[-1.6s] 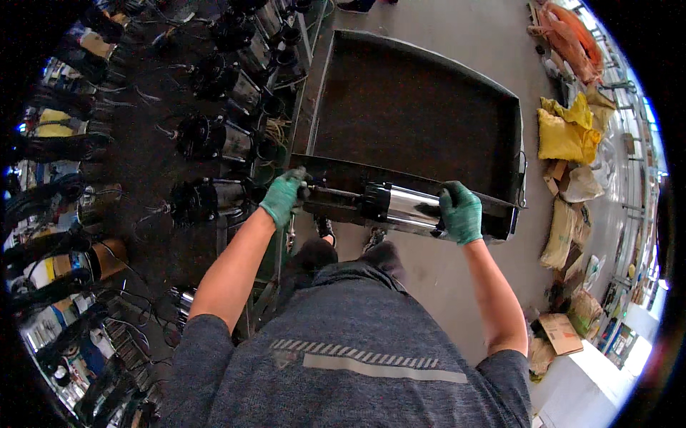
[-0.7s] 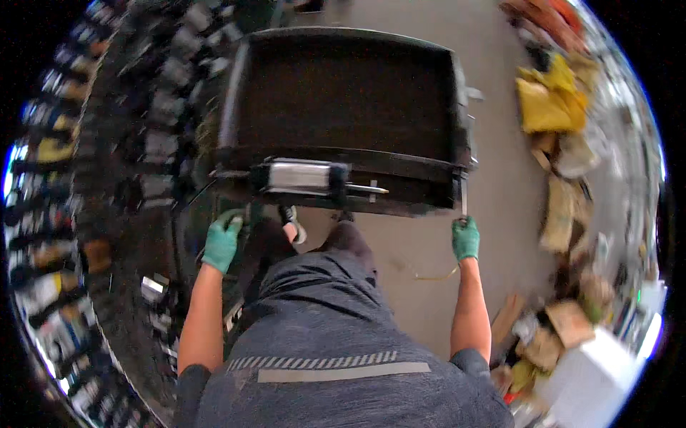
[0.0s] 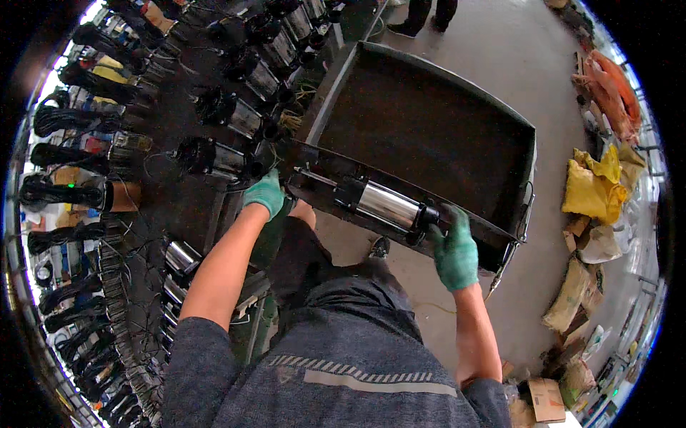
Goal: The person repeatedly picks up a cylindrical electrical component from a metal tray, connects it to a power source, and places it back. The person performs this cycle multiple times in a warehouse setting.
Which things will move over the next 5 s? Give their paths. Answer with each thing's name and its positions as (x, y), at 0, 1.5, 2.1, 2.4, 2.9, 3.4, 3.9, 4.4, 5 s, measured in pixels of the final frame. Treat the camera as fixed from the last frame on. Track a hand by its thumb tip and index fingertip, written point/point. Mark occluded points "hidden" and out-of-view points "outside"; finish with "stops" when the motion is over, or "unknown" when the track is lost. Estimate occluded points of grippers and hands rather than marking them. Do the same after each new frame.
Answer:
steel cylindrical pump with black ends: (386, 205) (430, 162) (418, 153) (417, 158) (413, 162) stops
left hand: (280, 188)/(271, 171) (343, 135)/(338, 134) (341, 136)/(333, 137) (340, 135)/(331, 136) (336, 133)/(328, 136) stops
right hand: (437, 227)/(447, 211) (453, 165)/(458, 153) (450, 159)/(455, 146) (496, 202)/(499, 202) (493, 203)/(495, 213) stops

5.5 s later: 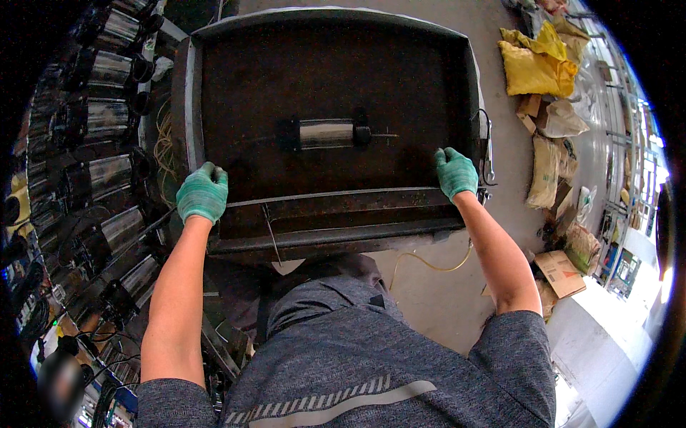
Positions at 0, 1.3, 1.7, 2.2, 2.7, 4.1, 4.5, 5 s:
steel cylindrical pump with black ends: (326, 133) (325, 132) (325, 133) (325, 133) (324, 134) (322, 133) (325, 132) (341, 133)
left hand: (219, 168)/(213, 174) (219, 169)/(213, 174) (219, 168)/(213, 173) (219, 169)/(213, 174) (218, 169)/(212, 175) (212, 170)/(207, 163) (310, 144)/(305, 133) (348, 119)/(346, 123)

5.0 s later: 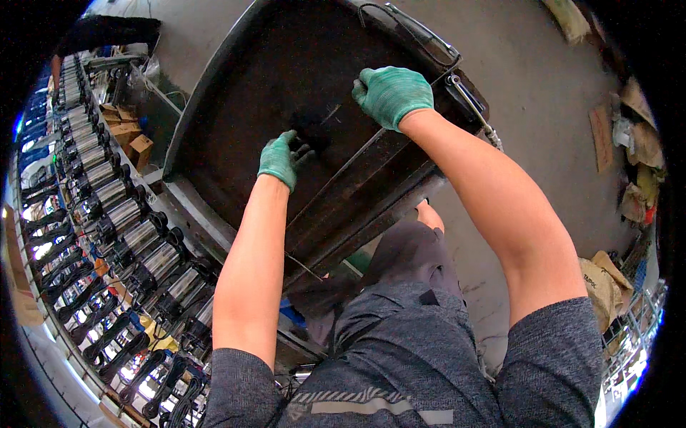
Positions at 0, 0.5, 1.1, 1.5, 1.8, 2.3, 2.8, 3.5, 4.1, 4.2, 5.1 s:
steel cylindrical pump with black ends: (309, 137) (298, 160) (297, 165) (282, 171) (235, 208) (275, 265) (316, 244) (324, 241) (324, 241) (324, 241) (321, 248)
brass-tipped metal rod with crossbar: (332, 113) (322, 146) (322, 161) (297, 162) (258, 201) (342, 205) (388, 196) (391, 189) (396, 191) (395, 192) (383, 220)
metal T-handle wrench: hidden hidden hidden hidden hidden (239, 348) (239, 348) (239, 348) (239, 348) (239, 348) (263, 322)
left hand: (291, 130)/(295, 132) (282, 166)/(277, 168) (283, 179)/(278, 186) (256, 190)/(251, 204) (219, 239)/(217, 260) (322, 268)/(296, 279) (376, 249)/(351, 248) (237, 275)/(230, 262) (251, 291)/(239, 277) (258, 290)/(248, 276) (275, 264)/(287, 269)
right hand: (359, 84)/(372, 87) (360, 83)/(373, 87) (361, 83)/(374, 87) (360, 82)/(374, 84) (329, 109)/(327, 94) (352, 206)/(342, 199) (386, 197)/(377, 194) (390, 192)/(381, 189) (396, 192)/(387, 189) (395, 193)/(387, 189) (333, 231)/(322, 226)

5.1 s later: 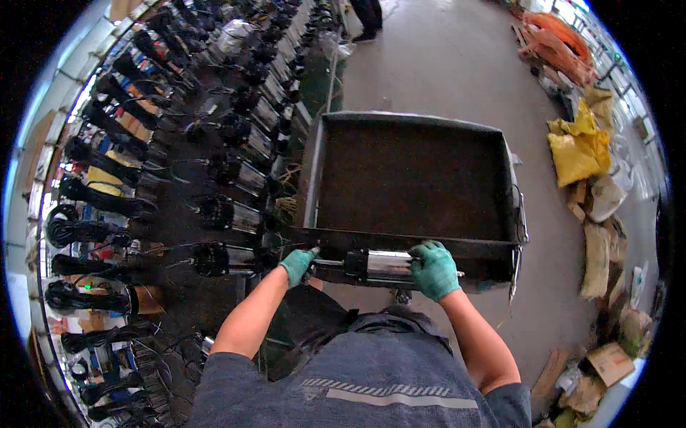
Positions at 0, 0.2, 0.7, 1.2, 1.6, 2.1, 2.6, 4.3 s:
brass-tipped metal rod with crossbar: (459, 274) (459, 274) (459, 274) (459, 274) (459, 274) (459, 274) hidden (441, 271)
metal T-handle wrench: (326, 262) (330, 261) (328, 262) (326, 262) (330, 263) (328, 261) (315, 249) (309, 238)
left hand: (318, 247)/(319, 259) (320, 267)/(321, 255) (321, 260)/(322, 253) (323, 250)/(322, 257) (322, 256)/(325, 261) (317, 255)/(321, 252) (300, 243)/(305, 254) (362, 282)/(360, 241)
right hand: (418, 261)/(415, 253) (419, 263)/(417, 255) (420, 262)/(417, 255) (421, 263)/(417, 254) (421, 263)/(417, 254) (420, 263)/(417, 256) (424, 262)/(419, 254) (452, 279)/(451, 273)

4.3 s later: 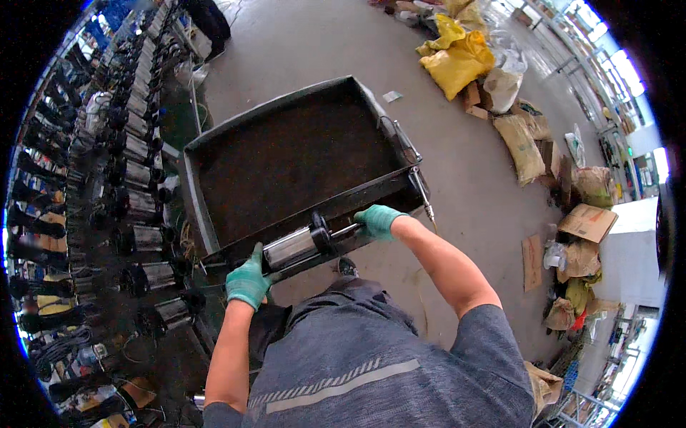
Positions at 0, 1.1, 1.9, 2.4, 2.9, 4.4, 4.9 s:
steel cylindrical pump with black ends: (289, 248) (288, 248) (286, 249) (289, 248) (343, 220) (275, 251) (338, 224)
brass-tipped metal rod with crossbar: (347, 230) (345, 231) (341, 230) (389, 200) (421, 191) (413, 191) hidden
left hand: (278, 279)/(256, 244) (273, 276)/(256, 242) (273, 277)/(256, 242) (224, 264)/(220, 248) (222, 262)/(217, 244) (191, 282)/(186, 269) (225, 272)/(219, 253)
right hand: (362, 231)/(359, 226) (346, 221)/(345, 230) (342, 221)/(337, 216) (401, 195)/(395, 198) (416, 199)/(421, 193) (304, 238)/(311, 224) (367, 211)/(364, 201)

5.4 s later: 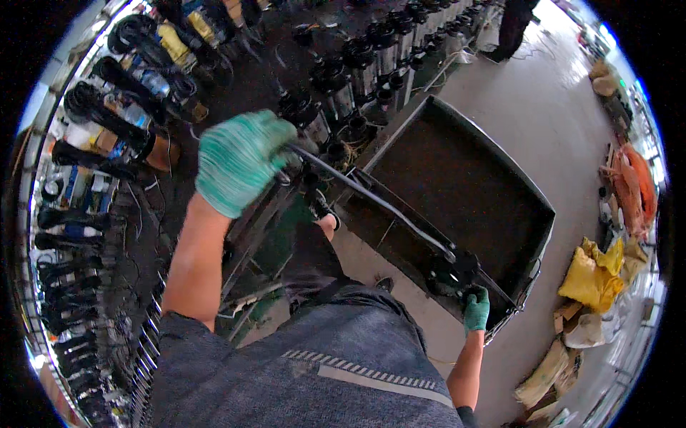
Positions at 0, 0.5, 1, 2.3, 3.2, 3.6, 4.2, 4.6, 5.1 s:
steel cylindrical pump with black ends: (452, 273) (356, 228) (216, 205) (224, 209) stops
steel cylindrical pump with black ends: (309, 121) (309, 121) (309, 121) (312, 183) (414, 249) (408, 241) stops
brass-tipped metal rod with crossbar: hidden hidden hidden hidden hidden (501, 328) (485, 305) (464, 291) (459, 284)
left hand: (285, 152)/(290, 132) (166, 156)/(167, 144) (140, 164)/(136, 159) (265, 151)/(279, 174) (367, 216)/(356, 219) (383, 236)/(374, 213) stops
right hand: (470, 295)/(473, 282) (407, 251)/(407, 233) (232, 216)/(235, 210) (381, 245)/(381, 232) (445, 264)/(457, 253) (477, 324)/(483, 329) (472, 309)/(472, 303) (450, 286)/(450, 279) (455, 274)/(452, 276)

